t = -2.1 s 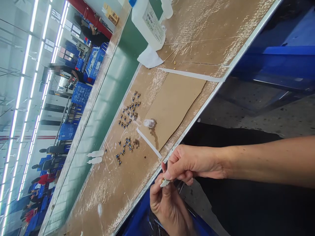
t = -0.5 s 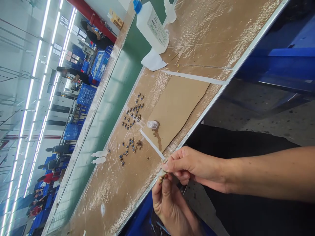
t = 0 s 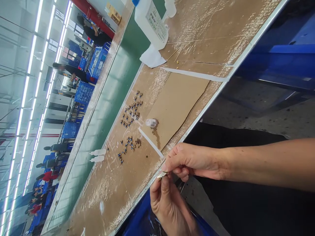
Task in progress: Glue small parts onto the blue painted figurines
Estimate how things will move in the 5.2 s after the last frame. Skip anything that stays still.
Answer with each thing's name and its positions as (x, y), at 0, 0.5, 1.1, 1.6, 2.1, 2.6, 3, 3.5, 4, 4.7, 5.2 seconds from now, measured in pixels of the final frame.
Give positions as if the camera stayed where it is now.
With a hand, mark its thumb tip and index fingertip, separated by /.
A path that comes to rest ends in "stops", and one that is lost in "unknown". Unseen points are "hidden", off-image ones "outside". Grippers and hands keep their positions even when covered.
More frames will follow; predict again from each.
white-handled craft knife: (162, 174) (165, 182) (165, 177) (165, 149) (171, 158) (177, 162) (177, 160) (172, 119) (165, 85) stops
blue and gold figurine: (163, 175) (163, 181) (161, 178) (157, 174) (161, 173) (162, 183) (163, 182) (162, 174) (144, 126) (146, 119) (146, 119)
left hand: (164, 180)/(158, 180) (165, 183)/(158, 184) (163, 186)/(157, 188) (159, 177)/(155, 178) (160, 177)/(158, 175) (162, 182)/(157, 179) (164, 182)/(161, 178) (159, 175)/(160, 173) (144, 127)/(139, 128) (146, 119)/(142, 121) (147, 118)/(142, 120)
right hand: (166, 171)/(177, 171) (168, 181)/(178, 175) (165, 169)/(177, 169) (164, 148)/(177, 149) (161, 161)/(165, 163) (167, 174)/(172, 179) (167, 172)/(175, 179) (165, 119)/(165, 123) (166, 82)/(170, 82) (167, 74)/(168, 80) (167, 73)/(169, 78)

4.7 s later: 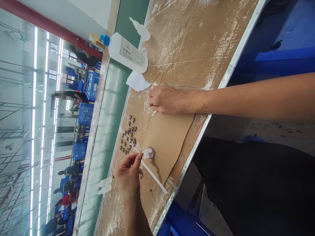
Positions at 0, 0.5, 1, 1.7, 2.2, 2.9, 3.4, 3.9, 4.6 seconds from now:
blue and gold figurine: (141, 153) (141, 152) (139, 158) (147, 203) (146, 206) (145, 210) (145, 213) (145, 216) (148, 208)
left hand: (141, 154)/(138, 154) (141, 153)/(138, 153) (139, 158)/(136, 159) (144, 203)/(144, 205) (144, 209)/(144, 209) (143, 212)/(145, 212) (143, 216)/(144, 216) (143, 220)/(144, 220) (146, 211)/(148, 211)
right hand: (152, 106)/(155, 109) (151, 105)/(156, 107) (151, 104)/(155, 107) (151, 128)/(150, 127) (158, 203)/(155, 195) (157, 205)/(156, 202) (166, 211)/(164, 206) (158, 205)/(155, 201) (164, 213)/(161, 207)

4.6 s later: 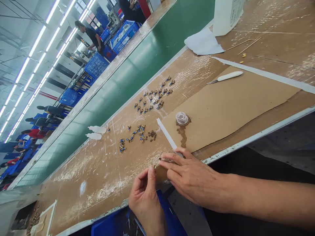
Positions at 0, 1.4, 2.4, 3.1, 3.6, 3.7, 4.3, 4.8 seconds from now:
blue and gold figurine: (154, 167) (167, 155) (166, 155) (166, 152) (168, 152) (167, 153) (169, 153) (207, 177)
small brown disc base: (160, 159) (160, 167) (159, 166) hidden hidden hidden (162, 164) (178, 176)
left hand: (154, 168)/(150, 169) (159, 158)/(153, 161) (158, 159)/(151, 161) (160, 156)/(153, 160) (160, 156)/(154, 159) (160, 157)/(154, 159) (162, 156)/(156, 160) (185, 181)/(182, 184)
right hand: (171, 179)/(167, 173) (249, 103)/(246, 104) (250, 104)/(245, 105) (250, 103)/(246, 103) (256, 101)/(246, 106) (255, 102)/(245, 105) (253, 103)/(247, 105) (231, 174)/(218, 176)

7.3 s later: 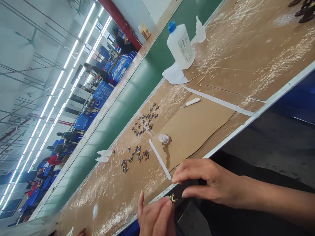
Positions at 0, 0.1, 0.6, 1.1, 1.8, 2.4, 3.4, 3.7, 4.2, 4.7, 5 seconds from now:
blue and gold figurine: (173, 198) (154, 178) (131, 136) stops
blue and gold figurine: hidden hidden hidden hidden hidden hidden hidden (125, 170) (126, 167) (122, 170) (129, 175)
left hand: (171, 205)/(174, 206) (151, 181)/(148, 178) (128, 135)/(130, 138) (137, 158)/(139, 158) (142, 153)/(145, 153) (151, 178)/(156, 173) (150, 184)/(151, 173) (123, 175)/(124, 172) (125, 167)/(125, 168) (121, 174)/(120, 170) (126, 178)/(127, 176)
right hand: (184, 195)/(174, 185) (185, 170)/(177, 164) (193, 127)/(187, 128) (192, 131)/(188, 129) (192, 130)/(189, 128) (192, 131)/(189, 130) (190, 131)/(190, 130) (191, 133)/(190, 130) (191, 132)/(191, 128) (191, 133)/(189, 131) (193, 131)/(189, 131)

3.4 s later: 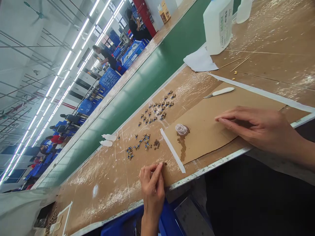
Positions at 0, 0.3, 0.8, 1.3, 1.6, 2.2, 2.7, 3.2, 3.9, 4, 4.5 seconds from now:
blue and gold figurine: hidden (130, 157) (131, 154) (129, 156) (139, 161) (151, 158) (175, 128) (180, 123) (174, 129) (165, 140) (161, 167)
left hand: (159, 174)/(162, 163) (128, 161)/(129, 158) (130, 154)/(129, 155) (128, 159)/(127, 156) (136, 164)/(136, 162) (149, 160)/(147, 157) (174, 131)/(171, 129) (179, 125)/(179, 123) (173, 129)/(169, 129) (164, 140)/(158, 140) (161, 169)/(156, 169)
right hand: (224, 121)/(220, 121) (224, 123)/(221, 120) (223, 123)/(221, 119) (229, 122)/(220, 122) (230, 121)/(222, 121) (230, 120)/(222, 119) (232, 118)/(224, 118) (236, 115)/(226, 116) (238, 115)/(229, 116) (238, 116)/(229, 116) (190, 179)/(186, 176)

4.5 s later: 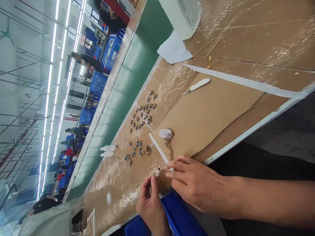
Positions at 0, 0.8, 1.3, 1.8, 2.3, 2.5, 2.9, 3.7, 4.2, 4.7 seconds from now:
blue and gold figurine: (155, 174) (157, 171) (157, 170) (157, 170) (157, 170) (157, 170) (158, 170) (163, 194) (168, 200) (139, 134)
small brown disc base: (159, 169) (159, 169) (159, 169) (159, 169) (159, 169) (159, 169) (159, 175) (165, 190) (167, 196) hidden
left hand: (154, 177)/(151, 176) (155, 176)/(153, 175) (156, 174)/(152, 174) (156, 172)/(152, 173) (157, 172)/(152, 172) (157, 171)/(152, 172) (157, 171)/(154, 171) (162, 206)/(168, 203) (162, 208)/(170, 211) (137, 137)/(137, 137)
right hand: (177, 187)/(175, 184) (174, 189)/(172, 186) (179, 190)/(177, 188) (180, 190)/(178, 189) (180, 191)/(179, 188) (179, 190)/(178, 188) (180, 191)/(179, 189) (168, 186)/(166, 191) (170, 195)/(168, 200) (191, 141)/(179, 139)

